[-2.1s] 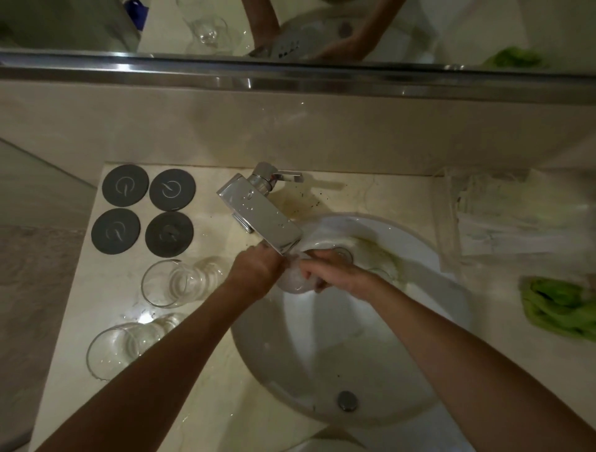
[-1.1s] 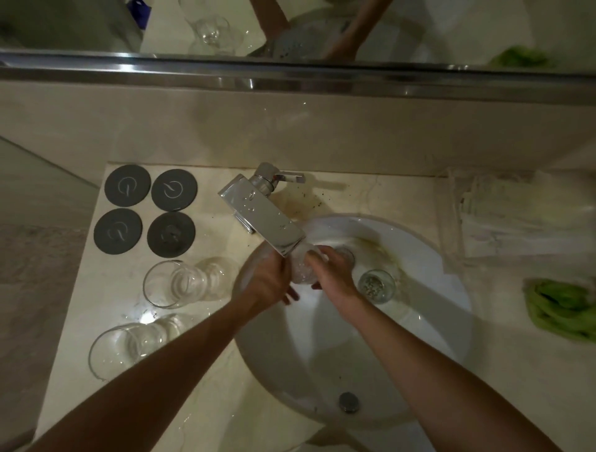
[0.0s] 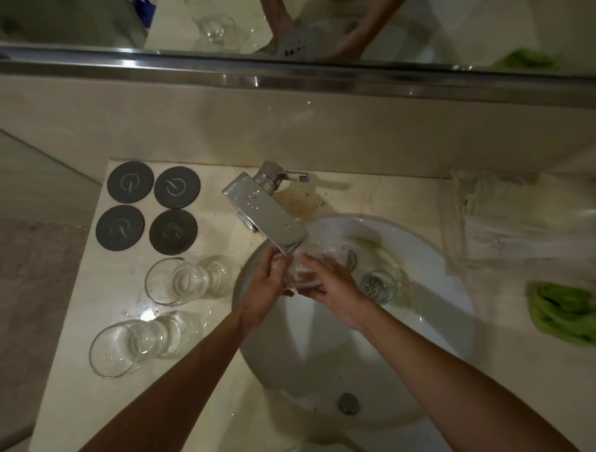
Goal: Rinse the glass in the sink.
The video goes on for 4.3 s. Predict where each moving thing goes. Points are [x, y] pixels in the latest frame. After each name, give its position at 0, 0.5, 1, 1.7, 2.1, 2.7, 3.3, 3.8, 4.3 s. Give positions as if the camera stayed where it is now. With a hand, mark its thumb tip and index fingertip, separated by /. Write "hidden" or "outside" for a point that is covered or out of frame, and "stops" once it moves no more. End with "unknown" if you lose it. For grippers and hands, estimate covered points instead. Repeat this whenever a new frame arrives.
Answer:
clear drinking glass: [300, 270] [300, 261] [308, 256] [304, 258] [302, 258] [303, 262] [298, 261] [298, 259] [292, 265]
left hand: [291, 254]/[295, 250] [290, 245]/[294, 252] [308, 248]/[314, 252] [311, 249]/[312, 250] [301, 248]/[308, 249] [295, 263]/[301, 272] [275, 278]/[286, 277] [260, 292]/[266, 283] [252, 304]/[253, 289]
right hand: [300, 256]/[301, 258] [315, 231]/[304, 233] [332, 241]/[313, 252] [327, 238]/[309, 248] [325, 237]/[309, 248] [302, 244]/[307, 237] [276, 278]/[299, 237] [273, 277]/[303, 247] [270, 279]/[302, 248]

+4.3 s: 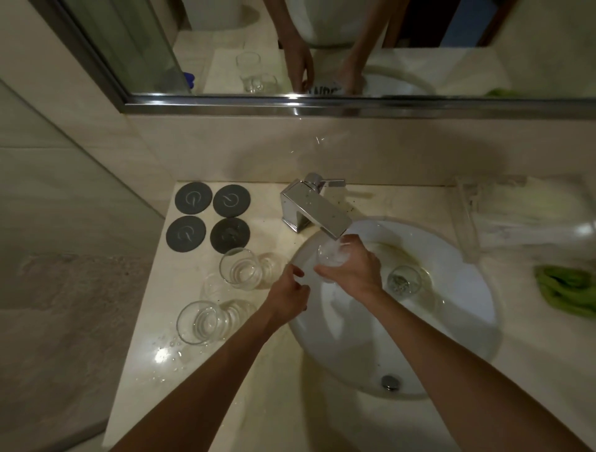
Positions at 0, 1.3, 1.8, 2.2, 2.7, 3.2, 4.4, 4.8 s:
clear drinking glass: [333, 255] [309, 311] [260, 323] [253, 320] [247, 319] stops
clear drinking glass: [404, 281] [404, 281] [404, 281] [404, 281] [404, 281] [404, 281] [340, 257] [347, 251]
left hand: [304, 286]/[303, 275] [263, 325]/[267, 315] [236, 347]/[234, 332] [219, 333]/[220, 322] [352, 299]/[350, 289] [368, 302]/[362, 279] [331, 255]/[325, 260] [321, 258]/[322, 260]
right hand: [316, 266]/[341, 241] [279, 325]/[312, 292] [256, 347]/[255, 296] [256, 352]/[254, 287] [363, 312]/[364, 285] [399, 301]/[410, 255] [322, 269]/[336, 235] [328, 260]/[353, 235]

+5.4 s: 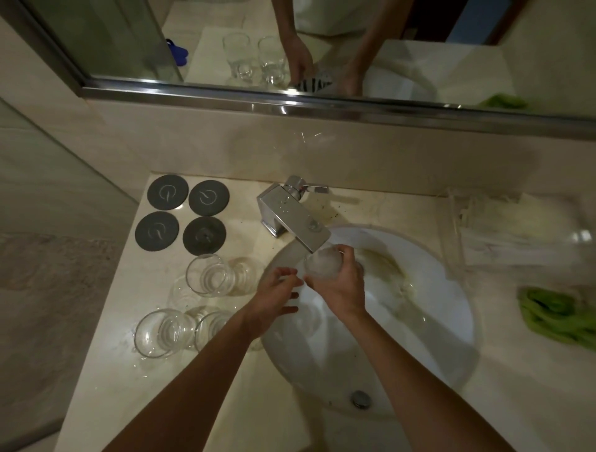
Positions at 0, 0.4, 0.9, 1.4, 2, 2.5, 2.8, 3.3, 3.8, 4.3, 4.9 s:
clear drinking glass: [323, 266] [319, 265] [315, 267] [320, 264] [329, 285] [319, 261] [321, 260] [323, 259] [321, 260] [323, 261] [327, 264]
left hand: [299, 277]/[298, 271] [303, 269]/[302, 257] [308, 271]/[312, 265] [313, 273]/[318, 266] [306, 273]/[320, 249] [309, 284]/[329, 246] [292, 285]/[319, 261] [306, 287]/[327, 267] [335, 291]/[338, 254] [329, 289]/[337, 263] [327, 299]/[312, 257]
right hand: [305, 276]/[332, 247] [298, 274]/[321, 239] [305, 283]/[315, 243] [304, 285]/[320, 247] [320, 266]/[320, 282] [306, 275]/[321, 240] [320, 274]/[320, 232] [325, 276]/[321, 233] [319, 274]/[316, 244] [318, 266]/[312, 257] [312, 274]/[331, 244]

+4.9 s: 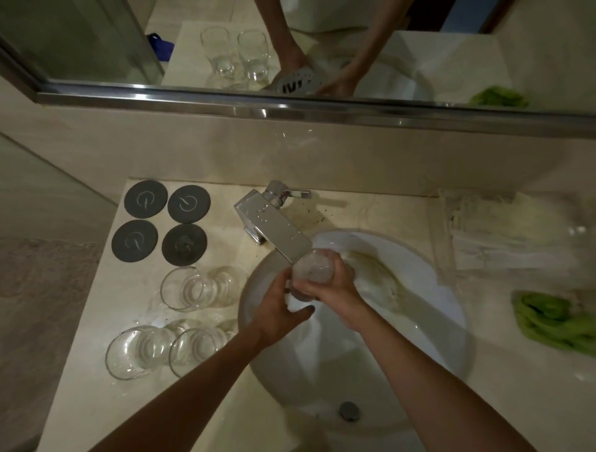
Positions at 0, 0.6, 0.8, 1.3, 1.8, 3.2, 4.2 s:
clear drinking glass: [312, 272] [299, 280] [299, 276] [296, 273] [305, 272] [303, 265] [308, 279]
left hand: [312, 309]/[297, 265] [301, 303]/[296, 262] [305, 297]/[292, 256] [302, 290]/[295, 254] [301, 273]/[302, 260] [302, 287]/[315, 269] [289, 267]/[301, 260]
right hand: [296, 284]/[317, 251] [305, 258]/[303, 263] [298, 287]/[297, 288] [296, 278]/[291, 281] [303, 266]/[299, 257] [291, 274]/[306, 250] [310, 268]/[305, 266]

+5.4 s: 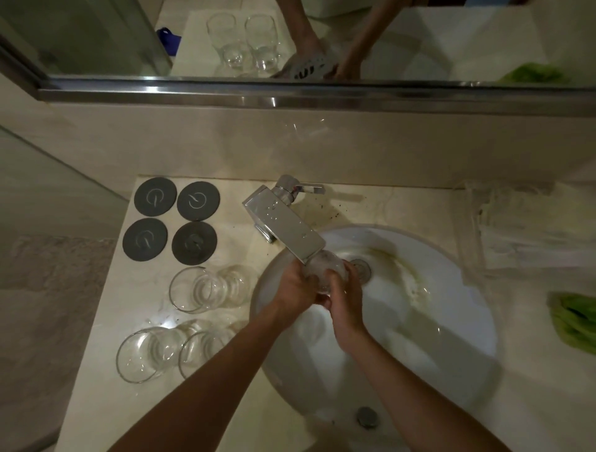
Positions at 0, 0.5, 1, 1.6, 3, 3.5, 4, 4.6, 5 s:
clear drinking glass: [325, 271] [321, 286] [317, 282] [314, 276] [313, 272] [312, 269] [315, 270] [310, 275] [310, 276]
left hand: [310, 278]/[322, 269] [310, 276]/[319, 268] [306, 278]/[309, 270] [294, 249]/[305, 257] [308, 254]/[314, 253] [295, 267]/[302, 267] [286, 271]/[296, 261] [289, 286]/[292, 262] [288, 290]/[288, 264]
right hand: [325, 270]/[332, 258] [320, 277]/[318, 271] [319, 294]/[317, 273] [334, 285]/[321, 274] [318, 249]/[312, 253] [298, 283]/[317, 240] [305, 288]/[321, 252] [296, 296]/[315, 261] [288, 294]/[314, 260]

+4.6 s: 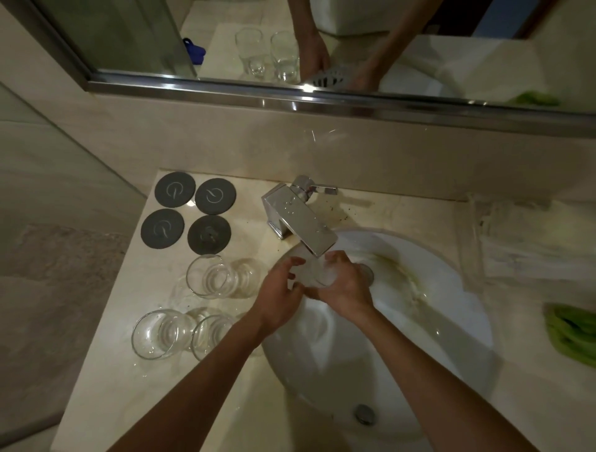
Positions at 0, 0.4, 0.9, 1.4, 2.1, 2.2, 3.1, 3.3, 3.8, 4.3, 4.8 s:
clear drinking glass: [318, 272] [318, 272] [321, 269] [327, 268] [351, 310] [359, 320] [409, 377] [399, 387] [249, 419] [227, 391] [233, 401]
left hand: [297, 280]/[302, 258] [297, 284]/[298, 260] [289, 277]/[296, 264] [340, 211]/[345, 174] [332, 263]/[330, 240] [330, 299]/[321, 270] [311, 371]/[310, 352] [293, 375]/[293, 356] [203, 400]/[206, 383] [185, 400]/[190, 381] [208, 380]/[214, 365]
right hand: [303, 291]/[324, 259] [297, 288]/[323, 259] [298, 286]/[325, 257] [307, 290]/[326, 259] [327, 325]/[356, 286] [334, 332]/[366, 294] [421, 370]/[404, 374] [377, 386]/[422, 375] outside/[254, 381] [217, 423]/[234, 361] [213, 443]/[240, 364]

